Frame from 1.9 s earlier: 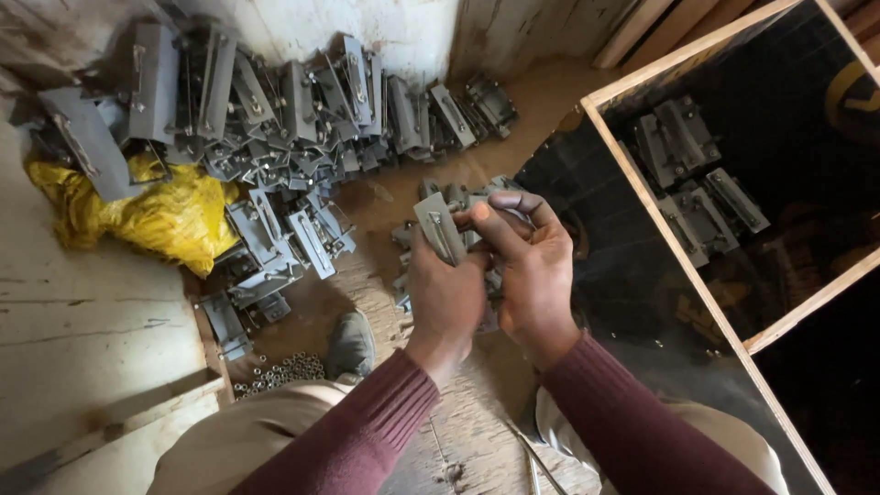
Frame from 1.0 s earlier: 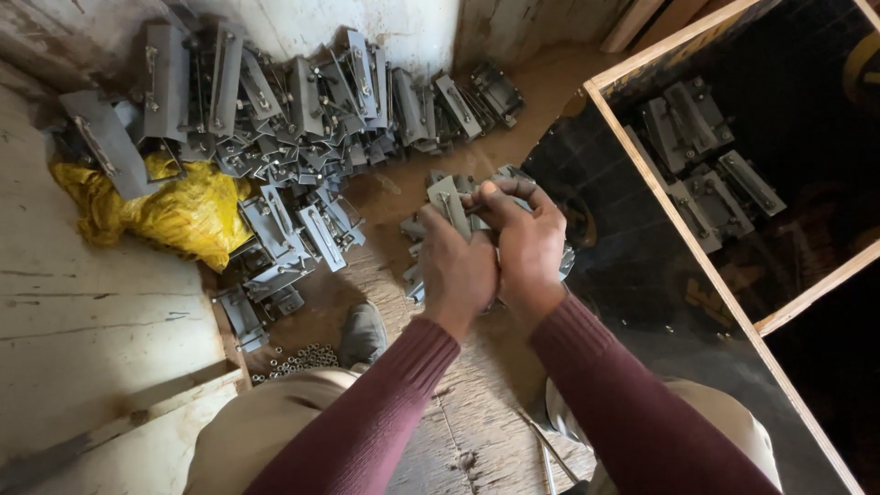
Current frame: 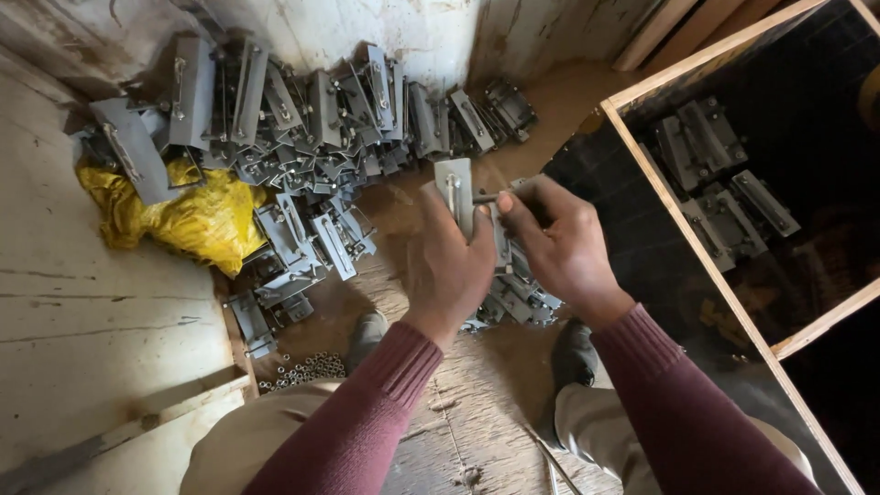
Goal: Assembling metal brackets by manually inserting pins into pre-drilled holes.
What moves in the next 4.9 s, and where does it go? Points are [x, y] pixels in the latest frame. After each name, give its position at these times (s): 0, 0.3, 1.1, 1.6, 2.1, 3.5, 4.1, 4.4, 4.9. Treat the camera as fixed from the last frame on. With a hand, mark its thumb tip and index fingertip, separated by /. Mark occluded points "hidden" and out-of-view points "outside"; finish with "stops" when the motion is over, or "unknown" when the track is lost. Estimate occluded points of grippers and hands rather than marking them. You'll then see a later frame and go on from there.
grey metal bracket with bolts: [457, 209] [461, 214] [424, 214] [432, 216] [428, 216] [455, 250] [475, 266] stops
left hand: [487, 217]/[455, 192] [482, 224]/[460, 198] [456, 209]/[423, 195] [455, 212]/[405, 196] [461, 216]/[414, 195] [463, 207]/[477, 220] [474, 197]/[512, 217] [481, 196]/[519, 240] [477, 193]/[511, 227]
right hand: [491, 200]/[491, 205] [490, 216]/[496, 207] [476, 278]/[487, 257] [486, 268]/[508, 284] [481, 288]/[489, 254] [516, 223]/[509, 232] [511, 226]/[510, 201] [527, 211]/[510, 219] [493, 272]/[503, 193]

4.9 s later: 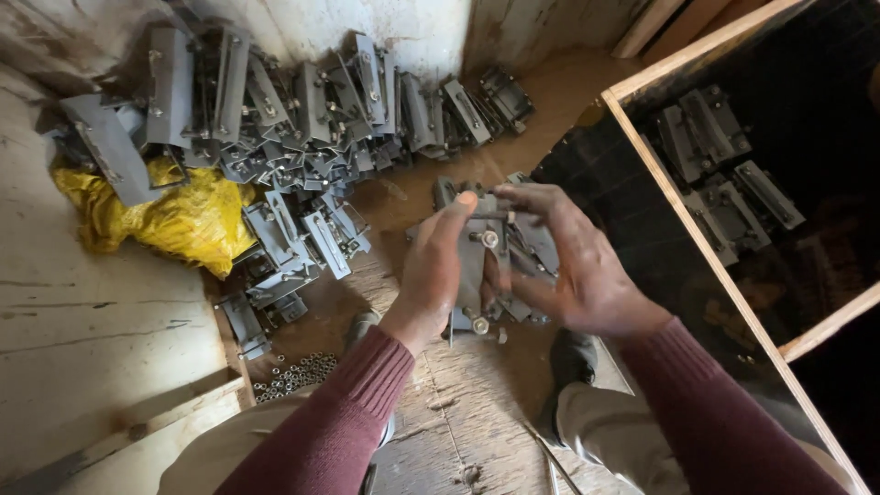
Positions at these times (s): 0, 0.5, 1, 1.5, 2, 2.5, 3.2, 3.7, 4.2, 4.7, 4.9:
grey metal bracket with bolts: [473, 268] [471, 271] [470, 276] [480, 278] [486, 287] [483, 287] [438, 249] [439, 247] [441, 248] [500, 274] [529, 224]
left hand: [473, 193]/[510, 229] [466, 197]/[503, 209] [461, 201]/[496, 223] [481, 200]/[505, 230] [492, 221]/[510, 232] [495, 219]/[519, 247] [408, 178]/[443, 204] [405, 175]/[444, 202] [403, 177]/[446, 199] [486, 219]/[502, 199] [436, 183]/[450, 190]
right hand: [491, 277]/[501, 193] [464, 355]/[487, 200] [465, 353]/[481, 211] [512, 234]/[517, 204] [530, 217]/[518, 254] [515, 239]/[518, 234] [490, 287]/[494, 288] [487, 289]/[497, 302] [500, 283]/[514, 307] [530, 222]/[482, 237] [550, 203]/[523, 182]

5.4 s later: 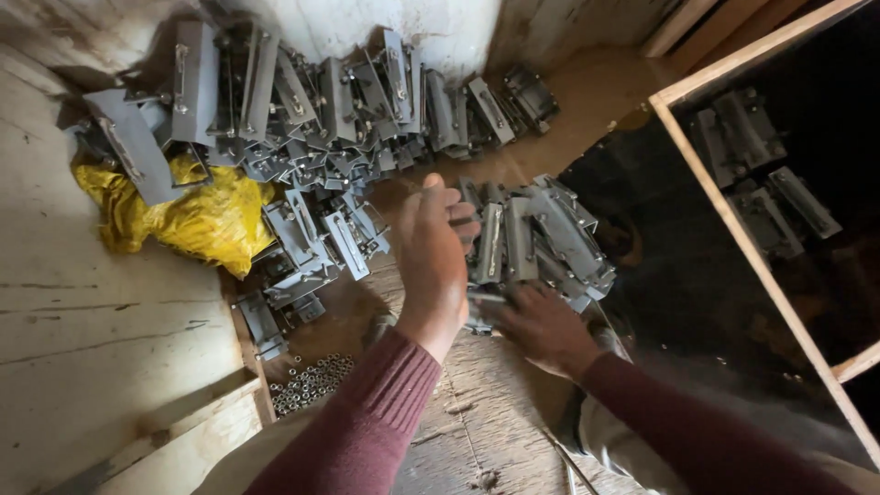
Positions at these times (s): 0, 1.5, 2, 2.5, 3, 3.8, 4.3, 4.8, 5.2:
grey metal bracket with bolts: [301, 223] [301, 223] [298, 215] [291, 197] [476, 228] [555, 279] [548, 263] [540, 252] [542, 257]
right hand: [494, 327]/[484, 312] [298, 269]/[326, 246] [312, 257]/[332, 239] [413, 272]/[405, 241] [499, 300]/[508, 260] [645, 279]/[658, 229] [615, 273]/[626, 243] [602, 263]/[608, 228] [585, 272]/[604, 261]

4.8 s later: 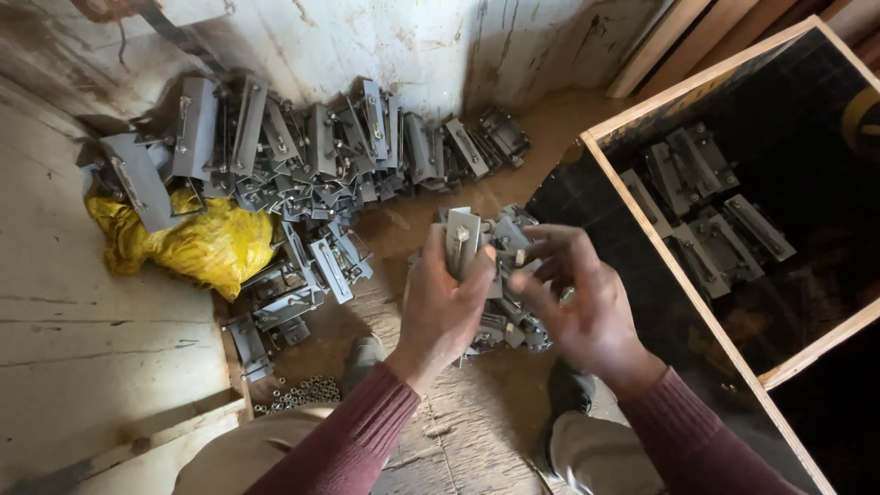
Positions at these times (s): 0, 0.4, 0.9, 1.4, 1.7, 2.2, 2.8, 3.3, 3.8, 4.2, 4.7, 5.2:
grey metal bracket with bolts: [462, 264] [462, 268] [471, 269] [460, 274] [428, 274] [430, 277] [434, 275] [439, 277] [480, 310] [484, 310] [481, 312] [485, 319]
left hand: [493, 258]/[483, 257] [495, 268]/[486, 273] [498, 275]/[482, 273] [490, 268]/[473, 270] [453, 253]/[443, 261] [456, 248]/[451, 256] [454, 248]/[452, 259] [456, 242]/[457, 255] [499, 255]/[512, 274] [492, 240]/[529, 284] [489, 237]/[509, 251] [507, 255]/[521, 266]
right hand: [509, 272]/[518, 242] [498, 280]/[519, 272] [512, 270]/[524, 292] [515, 286]/[518, 312] [483, 318]/[501, 323] [479, 327]/[497, 317] [479, 324]/[501, 320] [484, 315]/[509, 324] [486, 271]/[489, 239] [513, 259]/[506, 264] [515, 257]/[505, 278] [504, 262]/[507, 291]

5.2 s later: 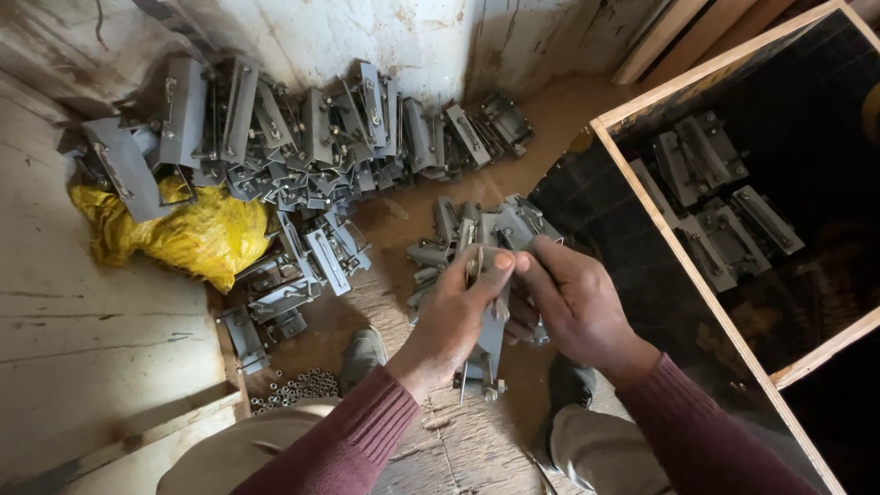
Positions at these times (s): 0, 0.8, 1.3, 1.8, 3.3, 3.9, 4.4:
grey metal bracket with bolts: [488, 319] [438, 281] [440, 281] [439, 280] [469, 300] [444, 303] [444, 303]
left hand: [514, 254]/[527, 264] [396, 205]/[436, 222] [394, 204]/[437, 222] [392, 208]/[433, 225] [351, 204]/[401, 214] [292, 191]/[420, 155] [523, 364]/[542, 229]
right hand: [509, 260]/[512, 290] [477, 328]/[493, 338] [474, 321]/[484, 319] [474, 335]/[479, 315] [492, 319]/[472, 291] [497, 216]/[468, 200] [408, 269]/[404, 188]

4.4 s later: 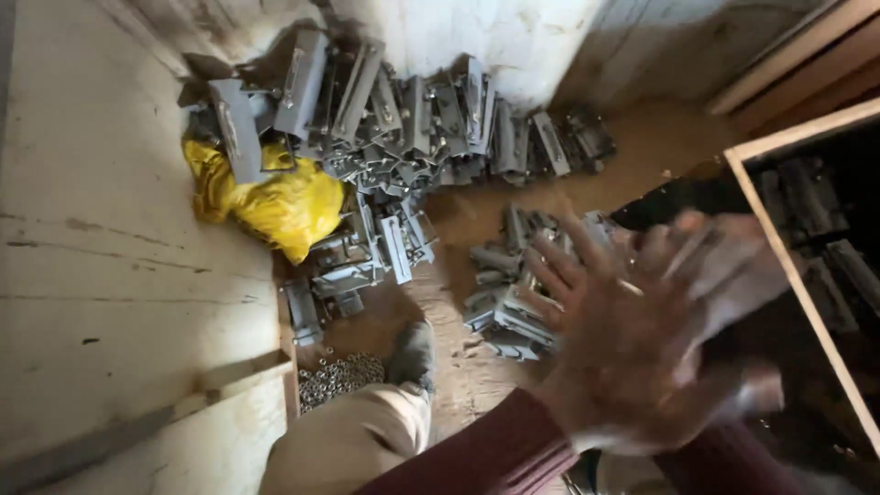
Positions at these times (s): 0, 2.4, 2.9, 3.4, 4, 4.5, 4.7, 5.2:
grey metal bracket with bolts: [342, 279] [368, 303] [349, 290] [387, 260] [554, 236] [613, 322] [634, 313] [623, 299]
small grey bracket with bolts: [348, 304] [353, 287] stops
right hand: [625, 269]/[605, 187] [371, 293]/[376, 286] [348, 280]/[345, 276] [405, 252]/[400, 248] [570, 289]/[564, 220] [628, 307]/[610, 295] [631, 306]/[607, 298] [658, 297]/[666, 253]

